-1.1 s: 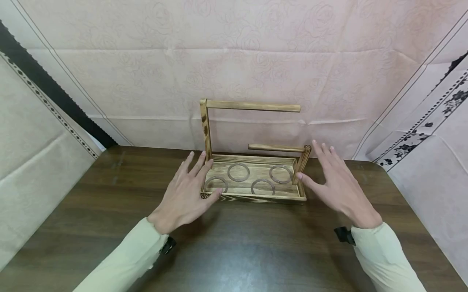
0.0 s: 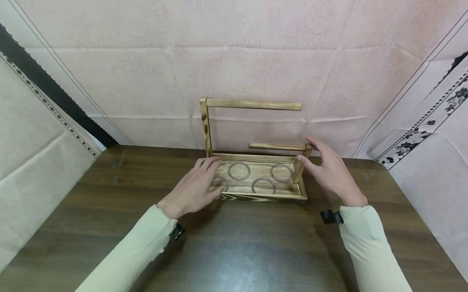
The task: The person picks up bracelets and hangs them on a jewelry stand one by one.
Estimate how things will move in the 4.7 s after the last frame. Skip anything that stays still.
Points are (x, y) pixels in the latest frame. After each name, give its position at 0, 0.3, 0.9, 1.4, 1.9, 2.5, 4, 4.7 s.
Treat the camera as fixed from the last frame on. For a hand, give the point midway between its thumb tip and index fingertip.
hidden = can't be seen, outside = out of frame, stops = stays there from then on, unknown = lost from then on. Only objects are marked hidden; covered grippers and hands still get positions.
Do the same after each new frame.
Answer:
left hand: (222, 174) (226, 172) (233, 171) (239, 169) (241, 170) (247, 174) (265, 184) (264, 189)

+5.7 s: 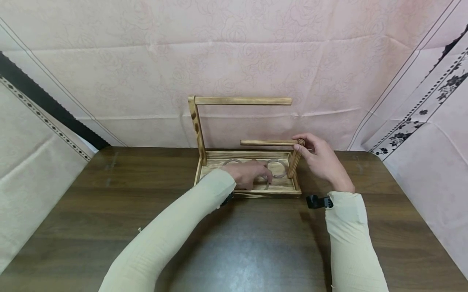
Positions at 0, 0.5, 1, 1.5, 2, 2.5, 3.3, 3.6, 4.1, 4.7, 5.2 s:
pale lilac bangle bracelet: (257, 182) (256, 179) (258, 179) (259, 178) (256, 173) (256, 172) (250, 172) (248, 172) (240, 171) (235, 166) (229, 155)
left hand: (257, 186) (256, 183) (261, 182) (264, 179) (263, 176) (260, 175) (254, 176) (250, 176) (242, 174) (236, 168) (231, 158)

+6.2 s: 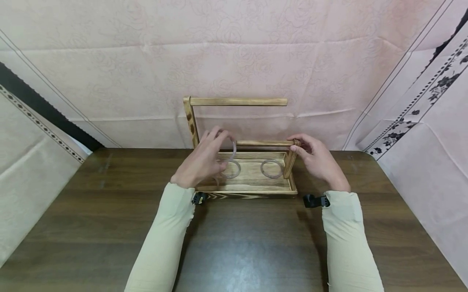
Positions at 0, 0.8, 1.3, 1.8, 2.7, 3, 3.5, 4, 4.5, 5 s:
pale lilac bangle bracelet: (227, 150) (233, 151) (238, 152) (241, 151) (245, 152) (246, 153) (248, 153) (250, 153) (255, 153) (259, 153)
left hand: (228, 153) (235, 152) (239, 152) (243, 153) (248, 155) (249, 155) (251, 156) (253, 155) (258, 154) (261, 155)

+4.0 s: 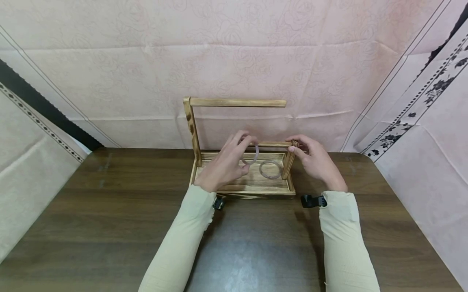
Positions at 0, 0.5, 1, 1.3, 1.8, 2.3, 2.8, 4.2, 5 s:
pale lilac bangle bracelet: (249, 153) (254, 153) (257, 154) (258, 154) (261, 153) (266, 151) (269, 151) (270, 151) (274, 150)
left hand: (252, 155) (256, 154) (260, 155) (262, 155) (264, 154) (268, 154) (270, 153) (277, 153) (274, 158)

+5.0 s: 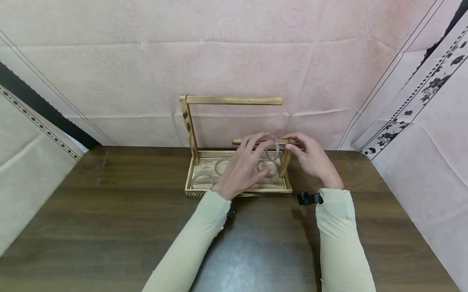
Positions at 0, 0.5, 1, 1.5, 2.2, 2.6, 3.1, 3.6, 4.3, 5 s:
left hand: (271, 156) (264, 164) (261, 170) (263, 174) (272, 173) (274, 172) (273, 174) (272, 175) (268, 178) (264, 177)

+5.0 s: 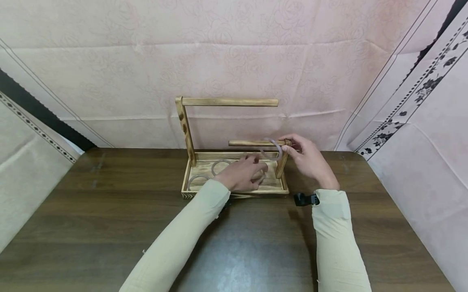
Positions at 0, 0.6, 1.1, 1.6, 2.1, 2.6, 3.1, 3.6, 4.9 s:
pale lilac bangle bracelet: (255, 172) (253, 171) (250, 170) (248, 171) (250, 171) (249, 171) (245, 167) (240, 167) (229, 156)
left hand: (261, 178) (260, 174) (257, 173) (256, 175) (258, 176) (257, 176) (252, 174) (247, 173) (233, 162)

